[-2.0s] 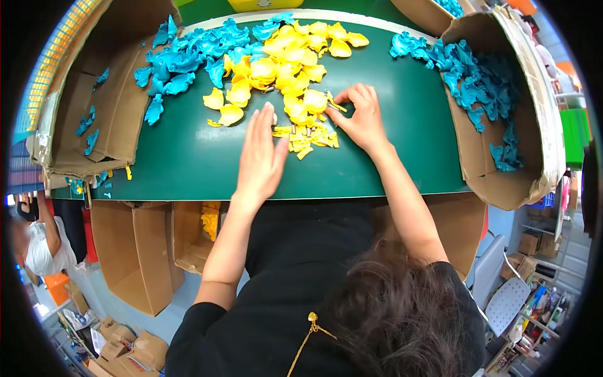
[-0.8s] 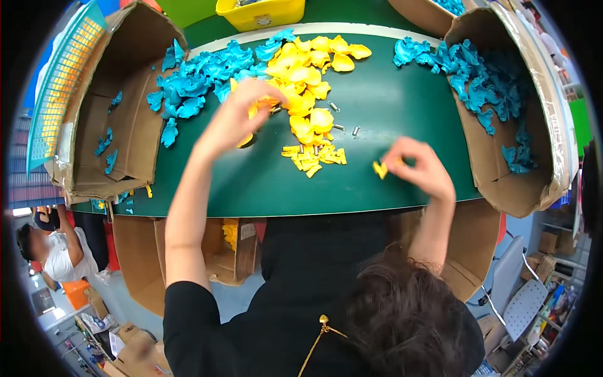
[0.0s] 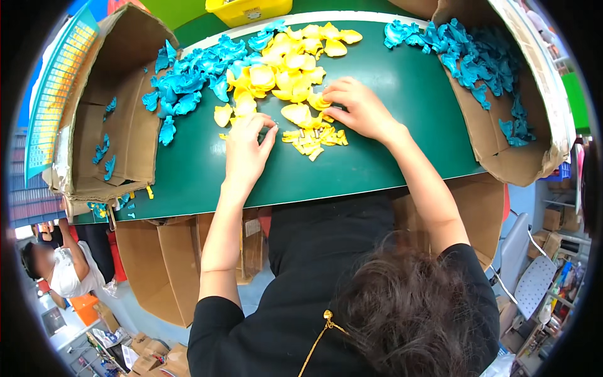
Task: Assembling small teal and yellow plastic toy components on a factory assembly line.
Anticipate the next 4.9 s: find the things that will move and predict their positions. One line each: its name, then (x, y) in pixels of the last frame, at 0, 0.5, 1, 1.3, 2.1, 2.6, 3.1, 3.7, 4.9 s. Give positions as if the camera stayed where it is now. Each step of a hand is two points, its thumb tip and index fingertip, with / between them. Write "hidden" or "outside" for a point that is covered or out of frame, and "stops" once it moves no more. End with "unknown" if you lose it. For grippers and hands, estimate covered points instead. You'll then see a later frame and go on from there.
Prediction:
yellow plastic shell: (297, 115) (295, 120) (302, 37) hidden hidden hidden hidden hidden hidden
yellow plastic shell: (319, 100) (302, 107) hidden hidden hidden hidden hidden hidden hidden
left hand: (274, 131)/(269, 128) (287, 128)/(284, 123) (296, 132)/(291, 121) (302, 139)/(313, 122) (298, 120)/(292, 101) (343, 160)/(324, 115) (349, 160)/(331, 109) (347, 167)/(335, 117) (387, 189)/(398, 153)
right hand: (331, 114)/(324, 101) (304, 130)/(299, 117) (305, 47)/(302, 37) (331, 105)/(325, 96) (325, 82)/(328, 77) outside/(391, 1) outside outside/(408, 2) (342, 101)/(340, 71)

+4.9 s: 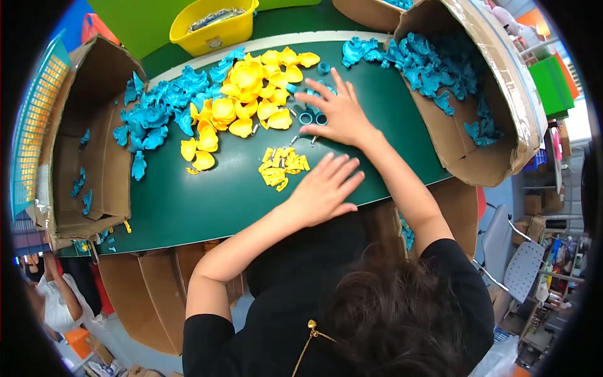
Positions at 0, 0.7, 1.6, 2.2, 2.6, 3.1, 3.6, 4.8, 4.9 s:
handful of teal plastic rings: (309, 106) (330, 110) (324, 110) (325, 117) (331, 122) (339, 122) (345, 133) (324, 113) (323, 113)
stacked teal plastic rings: hidden (350, 77) (350, 77) (350, 77) (350, 77) (350, 77) (386, 131) (375, 129) (374, 131)
left hand: (354, 209)/(362, 173) (318, 120)/(321, 114) (322, 142)/(322, 135) (305, 126)/(305, 119) (299, 128)/(305, 121) (320, 139)/(321, 132) (341, 112)/(343, 109) (362, 153)/(368, 141) (357, 157)/(362, 148)
right hand: (304, 128)/(300, 97) (347, 122)/(349, 116) (332, 124)/(335, 113) (339, 119)/(338, 109) (336, 158)/(337, 143) (353, 150)/(359, 145) (383, 132)/(384, 120) (378, 140)/(381, 133) (377, 141)/(382, 135)

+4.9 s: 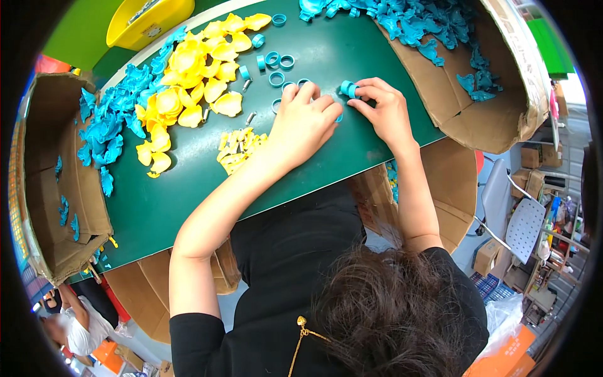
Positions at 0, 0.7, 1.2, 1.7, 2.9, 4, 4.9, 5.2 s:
handful of teal plastic rings: (281, 78) (290, 102) stops
bunch of teal toy halves: (326, 8) (326, 8) (347, 37) (380, 18) (364, 30) stops
yellow toy teeth strip: hidden hidden hidden hidden hidden (242, 148) (245, 185) (243, 189)
left hand: (330, 123)/(334, 112) outside unknown
right hand: (353, 101)/(358, 93) (331, 68)/(320, 51) (340, 35)/(344, 23) outside (323, 113)/(321, 102) (245, 146)/(241, 139) (254, 187)/(251, 185) (259, 190)/(251, 182)

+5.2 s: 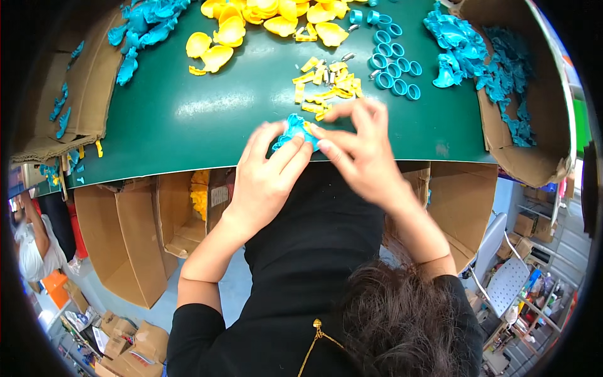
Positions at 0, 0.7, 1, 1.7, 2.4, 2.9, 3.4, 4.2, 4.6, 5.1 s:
teal toy body half: (297, 134) (323, 149) (322, 150) (329, 144) (323, 142) (325, 141) (326, 142) (364, 192) (365, 162) (358, 153)
yellow toy teeth strip: (310, 128) (337, 161) (336, 160) (341, 161) (338, 162) (341, 160) (341, 159) (380, 183) (365, 139) (360, 148)
metal pin with spring: hidden (347, 144) (345, 144) (355, 149) hidden hidden hidden (368, 159) (347, 136) (348, 171)
yellow plastic shell: (332, 34) (332, 34) (332, 34) (340, 36) (333, 130) (334, 127) (331, 128) (346, 182) (357, 166) (365, 180)
teal toy body half: (449, 72) (449, 72) (449, 72) (449, 72) (449, 72) (449, 72) (449, 72) (452, 71) (428, 114) (374, 152)
left hand: (293, 163)/(302, 146) (317, 163)/(324, 158) (316, 163)/(324, 157) (319, 162)/(328, 155) (323, 167)/(328, 155) (325, 163)/(331, 153) (324, 163)/(329, 157) (334, 175)/(368, 169) (341, 155)/(359, 137) (364, 186)/(349, 118)
right hand: (329, 135)/(323, 123) (350, 149)/(348, 140) (348, 147)/(349, 139) (343, 28)/(339, 3) (342, 131)/(346, 127) (342, 127)/(348, 123) (341, 136)/(345, 125) (438, 106)/(438, 95) (430, 117)/(442, 92) (366, 179)/(383, 125)

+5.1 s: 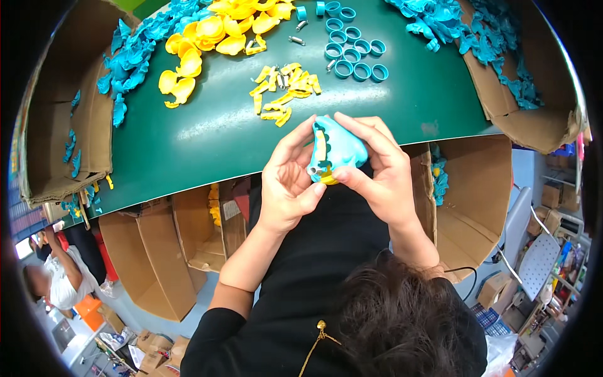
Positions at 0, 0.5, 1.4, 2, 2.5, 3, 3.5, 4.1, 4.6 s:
teal toy body half: (319, 151) (318, 159) (321, 154) (318, 157) (321, 154) (342, 137) (391, 59) (478, 143) hidden
yellow toy teeth strip: (320, 145) (320, 152) hidden hidden (290, 151) (345, 132) (394, 51) hidden hidden
metal pin with spring: (312, 171) (319, 176) (298, 140) (279, 148) (301, 145) (365, 132) (413, 51) hidden hidden
yellow plastic shell: (329, 178) (327, 173) (324, 163) (313, 154) (336, 154) hidden hidden hidden hidden
teal toy body half: (343, 146) (336, 159) (327, 143) (321, 168) (320, 165) (345, 144) (391, 64) (478, 146) hidden
teal toy body half: (119, 110) (119, 110) (119, 110) (119, 110) (119, 110) (119, 110) (119, 110) (119, 110) (130, 102)
left hand: (328, 185)/(308, 117) (324, 187)/(308, 117) (311, 167)/(296, 118) (299, 167)/(295, 122) (288, 166)/(299, 133) (340, 143)/(337, 122) (332, 134)/(338, 122) (191, 114)/(183, 100) (138, 108)/(131, 91)
right hand: (332, 176)/(341, 116) (322, 188)/(328, 129) (342, 159)/(337, 133) (327, 185)/(342, 131) (333, 185)/(340, 139) (346, 151)/(348, 119) (378, 71)/(388, 42) (468, 143)/(480, 130) (300, 100)/(291, 87)

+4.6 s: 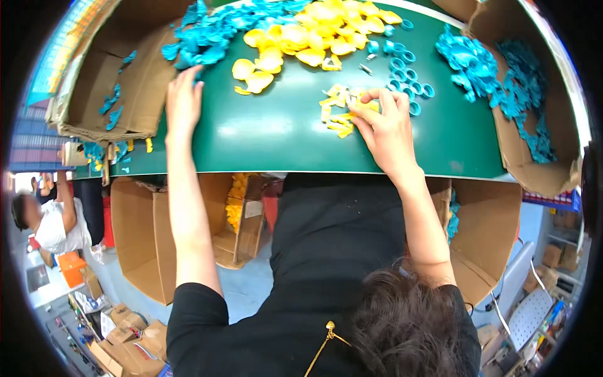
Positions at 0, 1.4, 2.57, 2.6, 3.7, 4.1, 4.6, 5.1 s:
teal toy body half: (195, 75) (365, 157) (354, 156) (354, 156) (344, 156) (352, 157) (360, 149) (356, 151)
yellow toy teeth strip: (358, 107) (367, 144) (364, 165) (365, 165) (357, 165) (361, 169) (371, 164) (368, 167)
metal pin with spring: hidden hidden (373, 147) (374, 147) (364, 150) (372, 156) (384, 153) hidden
yellow plastic shell: hidden hidden hidden hidden hidden (347, 44) (387, 93) (363, 139)
left hand: (200, 84)/(197, 66) (355, 182)/(367, 164) (348, 180)/(351, 168) (349, 180)/(351, 168) (344, 179)/(342, 167) (347, 176)/(355, 167) (352, 171)/(361, 161) (351, 173)/(360, 161)
right hand: (360, 121)/(356, 108) (376, 149)/(376, 142) (377, 148)/(374, 141) (377, 149)/(375, 142) (367, 151)/(372, 141) (357, 50)/(339, 44) (395, 91)/(390, 82) (372, 140)/(371, 132)

